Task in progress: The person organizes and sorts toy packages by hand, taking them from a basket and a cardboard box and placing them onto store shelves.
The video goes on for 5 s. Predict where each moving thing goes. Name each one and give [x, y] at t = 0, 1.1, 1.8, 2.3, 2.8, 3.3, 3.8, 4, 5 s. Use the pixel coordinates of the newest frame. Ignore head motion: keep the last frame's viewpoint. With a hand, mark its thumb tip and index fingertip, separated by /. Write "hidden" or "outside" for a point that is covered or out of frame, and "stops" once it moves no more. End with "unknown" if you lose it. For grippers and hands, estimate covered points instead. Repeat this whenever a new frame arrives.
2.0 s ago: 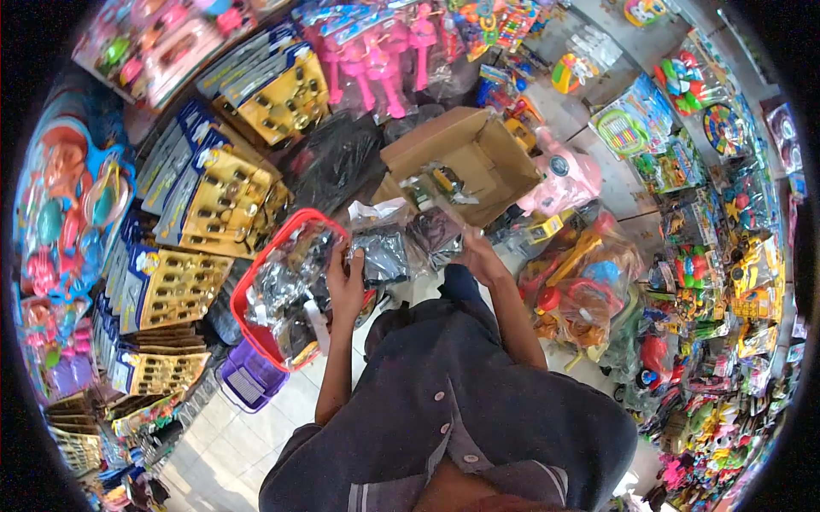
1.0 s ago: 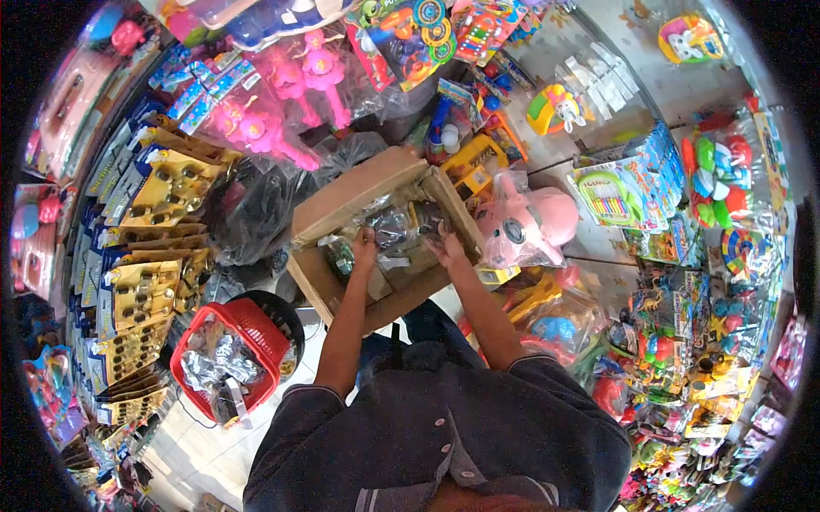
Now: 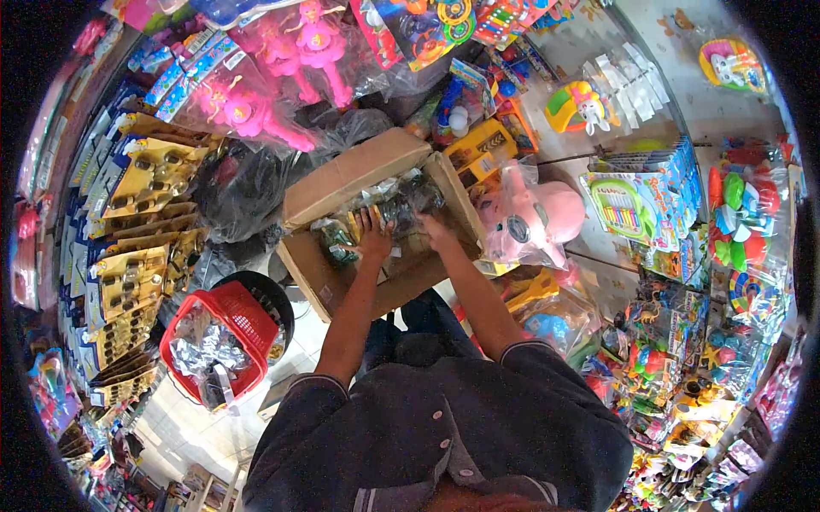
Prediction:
dark toy in clear bag: [388, 214] [365, 226] stops
black and orange toy in clear bag: hidden hidden hidden hidden hidden [180, 377] [185, 359] [185, 355] [190, 376]
dark toy in shiny clear bag: hidden hidden hidden hidden hidden [188, 372] [200, 348] [197, 352] [201, 361]
left hand: [391, 221]/[370, 208] [360, 243]/[341, 230] [353, 249]/[343, 242] [337, 292]/[341, 284] [230, 388]/[234, 374] [189, 391]/[183, 379] [203, 362]/[185, 362] [197, 356]/[177, 359] [207, 382]/[181, 377]
right hand: [413, 210]/[421, 211] [387, 245]/[391, 218] [393, 250]/[402, 238] [366, 260]/[365, 258] [235, 341]/[232, 330] [197, 375]/[195, 365] [207, 349]/[205, 339] [206, 354]/[202, 342] [205, 352]/[190, 343]

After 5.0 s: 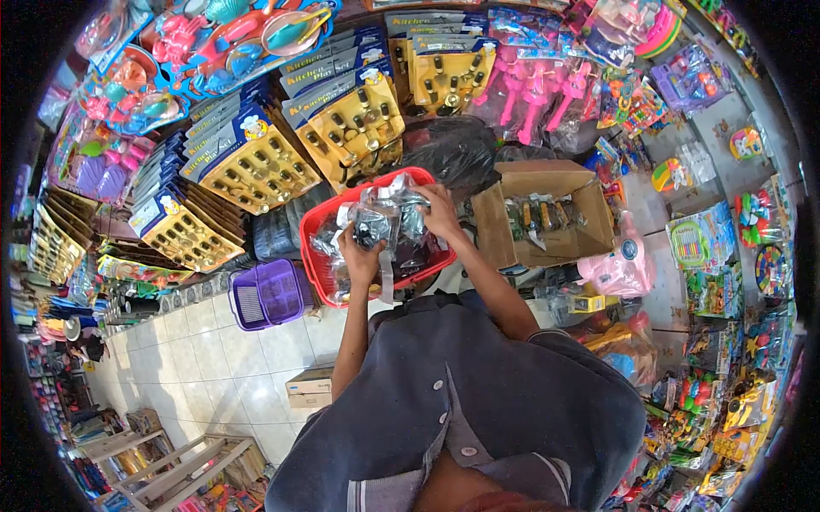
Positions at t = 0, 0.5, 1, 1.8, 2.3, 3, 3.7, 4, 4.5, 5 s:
black and orange toy in clear bag: [372, 225] [390, 227] [502, 210] [540, 245] [537, 249] [526, 252] stops
dark toy in shiny clear bag: [410, 211] [433, 209] [530, 210] [555, 237] [546, 247] stops
left hand: [383, 244]/[351, 223] [393, 248]/[372, 215] [487, 233]/[489, 194] [529, 245]/[549, 237] [527, 255]/[540, 254] [523, 256]/[523, 244] [542, 236]/[541, 231] [519, 231]/[520, 225] [429, 232]/[431, 225] [367, 265]/[366, 251]
right hand: [419, 208]/[415, 188] [448, 206]/[450, 190] [545, 216]/[551, 204] [569, 233]/[571, 226] [556, 247]/[565, 242] [539, 246]/[545, 253] [551, 221]/[546, 228] [524, 217]/[519, 217] [447, 223]/[442, 224] [403, 246]/[406, 235]

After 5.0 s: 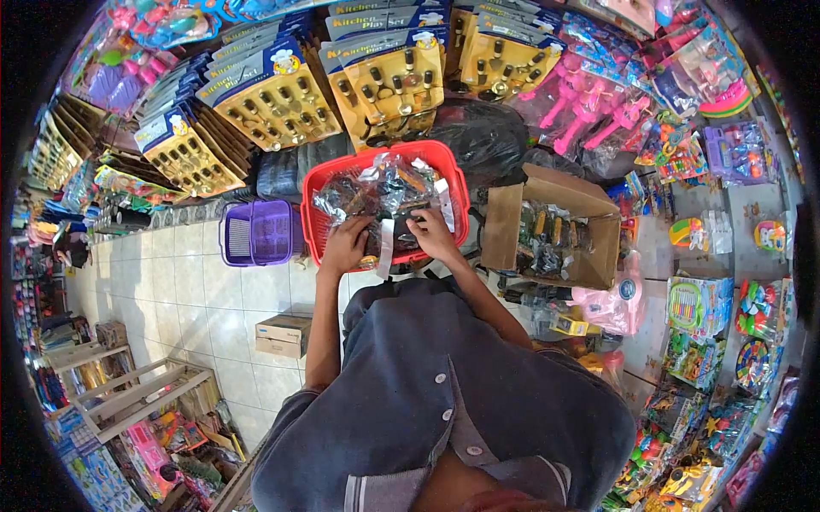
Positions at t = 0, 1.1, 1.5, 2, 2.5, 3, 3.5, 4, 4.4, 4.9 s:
black toy bag with white header: [364, 241] [354, 230] [342, 222] [344, 225] [351, 215] [356, 210] [356, 211] [377, 213] [480, 210] [567, 236]
dark blue toy bag with white header: [407, 232] [409, 221] [412, 196] [417, 195] [413, 191] [410, 212] [410, 211] [440, 209] [529, 224] [585, 260]
left hand: [367, 234]/[369, 219] [349, 216]/[343, 214] [324, 210]/[320, 213] [321, 219]/[316, 216] [330, 207]/[323, 206] [342, 201]/[333, 202] [353, 205]/[338, 211] [368, 196]/[367, 197] [484, 191]/[474, 185] [576, 226]/[567, 219]
right hand: [409, 222]/[415, 212] [415, 223]/[428, 201] [410, 209]/[439, 176] [404, 207]/[420, 192] [404, 207]/[418, 191] [407, 215]/[422, 201] [410, 217]/[419, 207] [444, 217]/[452, 202] [536, 237]/[538, 229] [596, 264]/[595, 263]

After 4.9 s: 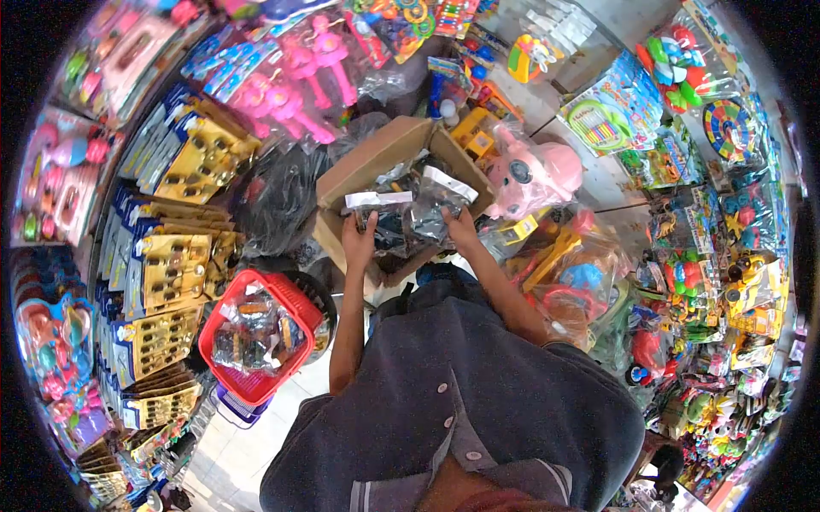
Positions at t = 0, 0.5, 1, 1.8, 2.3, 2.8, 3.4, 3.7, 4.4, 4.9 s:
black toy bag with white header: [382, 223] [408, 223] [404, 229] [402, 242] [398, 251] stops
dark blue toy bag with white header: [436, 207] [451, 200] stops
left hand: [373, 214]/[366, 211] [401, 211]/[391, 214] [395, 220]/[381, 221] [406, 240]/[395, 229] [394, 257]/[382, 250] [397, 257]/[385, 248] [280, 310]/[284, 301] [244, 335]/[246, 327] [252, 337]/[249, 332] [250, 342]/[248, 336]
right hand: [442, 207]/[445, 203] [447, 193]/[449, 200] [428, 213]/[427, 199] [405, 219]/[403, 216] [410, 249]/[409, 237] [406, 228]/[400, 220] [293, 280]/[289, 272] [252, 326]/[246, 317] [256, 325]/[244, 308] [258, 332]/[243, 307]

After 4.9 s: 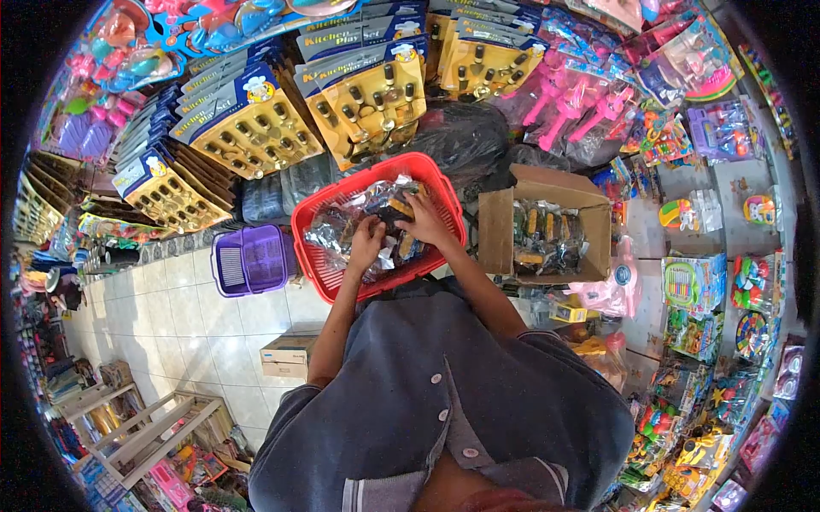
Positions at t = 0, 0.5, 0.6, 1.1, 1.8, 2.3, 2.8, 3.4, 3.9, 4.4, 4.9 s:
small dark toy in clear bag: [331, 228] [331, 228] [331, 228] [342, 225] [412, 225] [486, 223] [541, 228] [512, 233] [510, 227] [528, 224] [533, 221]
black and orange toy bag with white header: [395, 207] [395, 201] [396, 195] [392, 199] [460, 212] [550, 237] [590, 250] [571, 245] [556, 242] stops
left hand: [381, 223]/[376, 217] [381, 221]/[380, 216] [378, 220]/[374, 213] [341, 225]/[315, 206] [410, 220]/[398, 202] [507, 223]/[502, 201] [567, 231]/[565, 209] [533, 225]/[538, 217] [527, 224]/[531, 211] [553, 241]/[555, 228] [534, 319]/[534, 320]
right hand: [398, 223]/[406, 191] [400, 213]/[409, 194] [401, 210]/[411, 194] [408, 210]/[408, 199] [490, 215]/[470, 210] [574, 257]/[557, 244] [607, 260]/[597, 254] [589, 245]/[581, 245] [569, 242]/[560, 249] [569, 252]/[567, 255] [517, 326]/[508, 324]

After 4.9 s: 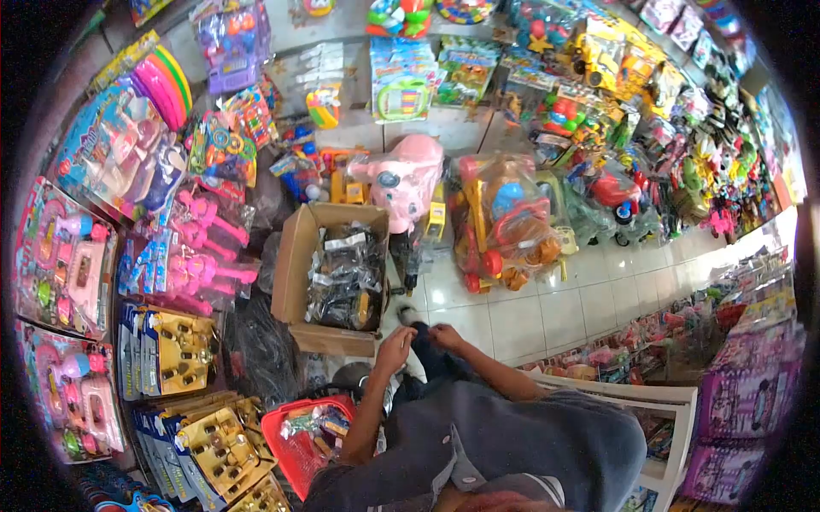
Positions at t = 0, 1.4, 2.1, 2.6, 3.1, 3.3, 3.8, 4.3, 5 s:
gray and yellow toy in clear bag: hidden hidden [346, 500] [345, 473] [334, 478] [332, 483] [325, 492] [340, 472] [434, 427]
green and yellow toy in clear bag: hidden hidden hidden hidden [354, 470] [353, 459] [349, 483] [382, 472] [465, 410]
left hand: [411, 334]/[414, 331] [414, 454]/[413, 454] [403, 495]/[408, 484] [325, 466]/[321, 461] [322, 473]/[307, 472] [318, 478]/[302, 478] [318, 503]/[304, 496] [332, 487]/[327, 475] [428, 439]/[419, 428]
right hand: [427, 327]/[426, 334] [477, 435]/[476, 431] [398, 449]/[397, 448] [344, 469]/[338, 456] [351, 466]/[346, 445] [360, 456]/[357, 442] [351, 476]/[353, 470] [408, 478]/[424, 470] [487, 418]/[477, 393]

